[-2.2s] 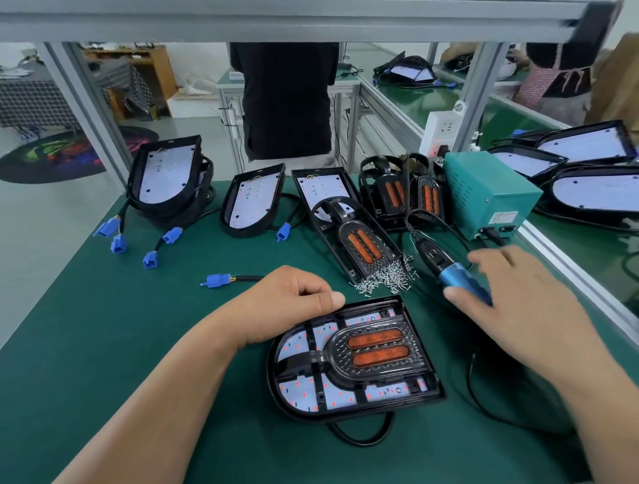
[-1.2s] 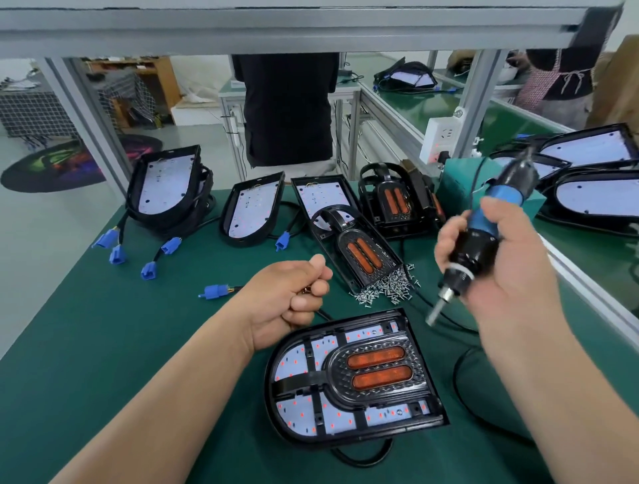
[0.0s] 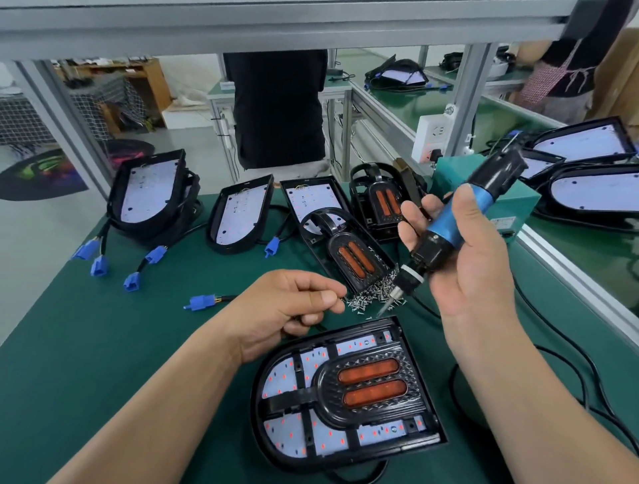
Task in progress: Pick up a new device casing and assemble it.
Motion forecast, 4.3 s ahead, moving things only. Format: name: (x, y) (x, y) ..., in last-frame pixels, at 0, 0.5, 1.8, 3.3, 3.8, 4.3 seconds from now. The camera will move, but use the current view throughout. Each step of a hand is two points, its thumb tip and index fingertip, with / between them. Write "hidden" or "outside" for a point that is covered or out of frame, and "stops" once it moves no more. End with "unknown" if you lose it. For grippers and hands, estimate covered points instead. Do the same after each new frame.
blue and black electric screwdriver: (454, 222) (456, 240) (458, 240) (457, 242) (470, 239) (488, 236)
small silver screw: (342, 297) (345, 297) (346, 297) (341, 295) (359, 312) (383, 336)
left hand: (333, 305)/(342, 298) (334, 304)/(346, 299) (339, 303)/(347, 307) (332, 303)/(342, 301) (348, 325)/(336, 339) (349, 325)/(331, 339)
right hand: (454, 192)/(443, 199) (453, 201)/(450, 203) (455, 207)/(449, 202) (479, 201)/(451, 212) unknown

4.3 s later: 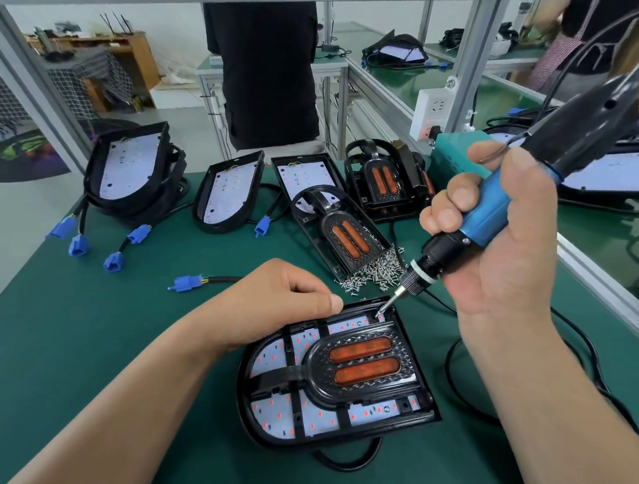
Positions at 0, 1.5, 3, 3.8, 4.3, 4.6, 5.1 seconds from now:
blue and black electric screwdriver: (493, 208) (420, 200) (435, 189) (445, 203) (439, 203) (434, 206) (431, 205)
black casing with LED board and orange lenses: (336, 373) (336, 374) (342, 389) stops
left hand: (342, 305)/(322, 320) (347, 320)/(328, 328) (293, 270)/(311, 262) (318, 278)/(325, 279) (322, 287)/(339, 279) (324, 290)/(336, 280) (325, 288)/(333, 279)
right hand: (493, 158)/(465, 175) (382, 209)/(385, 203) (435, 146)/(426, 155) (445, 161)/(437, 168) (440, 160)/(433, 168) (434, 164)/(426, 171) (436, 160)/(424, 172)

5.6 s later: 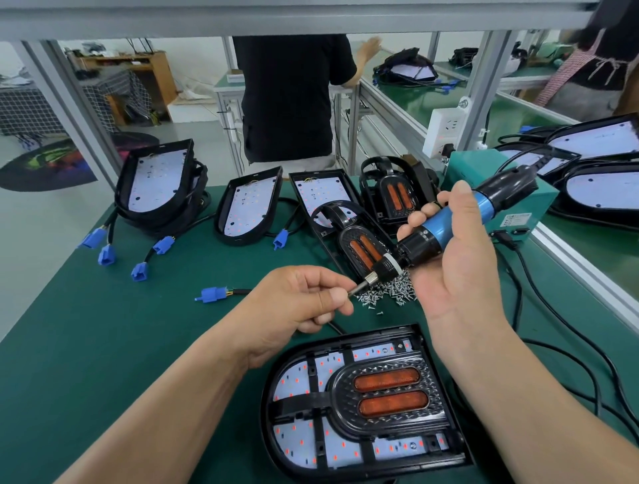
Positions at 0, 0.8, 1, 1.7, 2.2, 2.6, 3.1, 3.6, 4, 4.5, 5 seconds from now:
blue and black electric screwdriver: (444, 224) (413, 241) (407, 245) (383, 250) (351, 260) (351, 276) (414, 235) (471, 212) (462, 218) (471, 213) (470, 211)
black casing with LED board and orange lenses: (363, 402) (365, 411) (366, 410) (360, 410) (359, 412) (349, 437) (357, 413) (353, 370) stops
small silver screw: (349, 293) (318, 361) (314, 363) (306, 373) (290, 390) hidden hidden hidden hidden hidden hidden
left hand: (343, 298)/(350, 293) (312, 345)/(286, 359) (308, 354)/(311, 362) (313, 348)/(295, 373) (318, 352)/(294, 369) (322, 356)/(299, 366) (327, 341)/(316, 356) (289, 280)/(310, 269) (305, 262)/(316, 270) (319, 272)/(319, 281) (316, 282)/(326, 278)
right hand: (449, 184)/(438, 196) (397, 206)/(390, 199) (388, 209)/(378, 198) (356, 226)/(349, 210) (316, 257)/(315, 240) (308, 280)/(289, 244) (387, 230)/(369, 195) (463, 180)/(460, 168) (454, 183)/(451, 172) (469, 173)/(464, 164) (470, 172)/(466, 163)

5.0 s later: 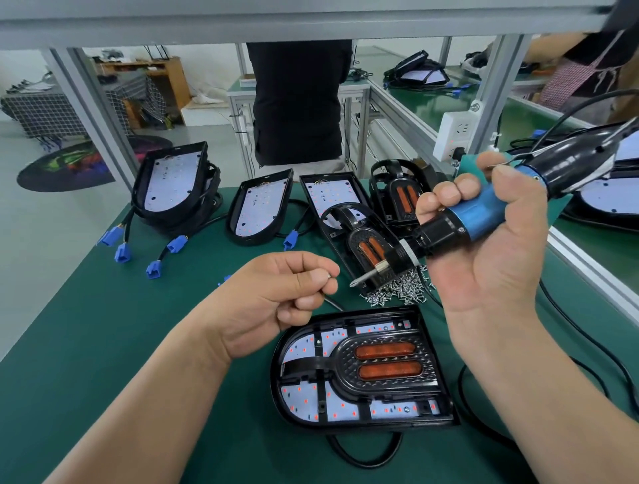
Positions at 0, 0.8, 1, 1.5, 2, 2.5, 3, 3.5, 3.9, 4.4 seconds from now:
blue and black electric screwdriver: (480, 213) (466, 204) (462, 206) (463, 206) (464, 207) (460, 209) (472, 211) (441, 248) (402, 271) (393, 282)
small silver screw: hidden (332, 273) (336, 275) (337, 275) (336, 276) (337, 272) (339, 266) (327, 361) (329, 403) (328, 406)
left hand: (325, 282)/(335, 277) (328, 284)/(338, 274) (331, 286)/(338, 280) (332, 281)/(334, 287) (331, 280)/(334, 287) (328, 274)/(330, 284) (331, 262)/(339, 272) (339, 308)/(307, 326) (342, 308)/(294, 325) (342, 310)/(299, 332)
right hand: (480, 174)/(476, 165) (472, 162)/(470, 161) (466, 165)/(464, 162) (466, 166)/(465, 164) (467, 169)/(466, 165) (485, 163)/(465, 170) (506, 167)/(474, 180) (412, 209)/(399, 194) (377, 239)/(369, 229) (366, 255)/(354, 240)

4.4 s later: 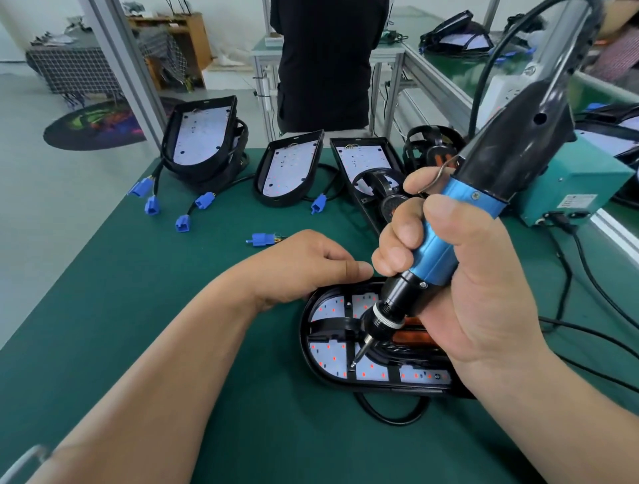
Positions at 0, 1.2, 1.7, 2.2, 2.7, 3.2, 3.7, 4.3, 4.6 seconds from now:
blue and black electric screwdriver: (446, 239) (426, 253) (465, 215) (493, 187) (472, 182) (476, 179) (486, 178) (484, 179) (480, 179)
left hand: (375, 272)/(329, 292) (357, 274)/(329, 279) (358, 280)/(336, 285) (342, 245)/(361, 255) (350, 232)/(355, 247) (362, 237)/(368, 245) (360, 250)/(372, 241) (361, 251)/(366, 247) (363, 250)/(368, 248)
right hand: (419, 209)/(407, 194) (376, 259)/(358, 240) unknown

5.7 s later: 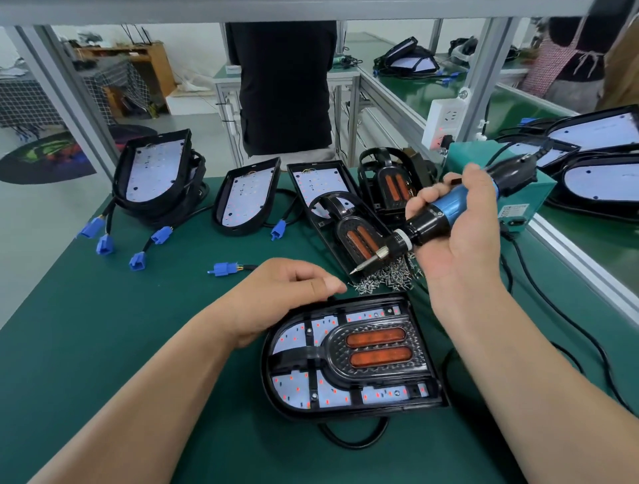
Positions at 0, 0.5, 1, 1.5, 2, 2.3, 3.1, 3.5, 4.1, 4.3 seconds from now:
blue and black electric screwdriver: (451, 205) (550, 239) (534, 260) (544, 271) (513, 264) (521, 252) (500, 278) (499, 286) (513, 293) (513, 293)
small silver screw: (351, 273) (422, 362) (416, 386) (416, 390) (415, 396) (416, 390) (414, 385) (414, 390) (414, 386) (414, 366)
left hand: (338, 285)/(342, 291) (348, 301)/(345, 308) (347, 301)/(344, 308) (349, 302)/(346, 309) (352, 300)/(347, 309) (348, 303)/(344, 312) (344, 304)/(339, 312) (346, 309)/(336, 316) (300, 272)/(286, 284) (330, 275)/(308, 301)
right hand: (456, 166)/(447, 182) (554, 200)/(522, 202) (524, 219)/(494, 215) (543, 244)/(481, 225) (493, 247)/(463, 241) (533, 214)/(470, 210) (469, 288)/(516, 290) (474, 271)/(493, 256) (377, 315)/(370, 302) (377, 290)/(372, 282)

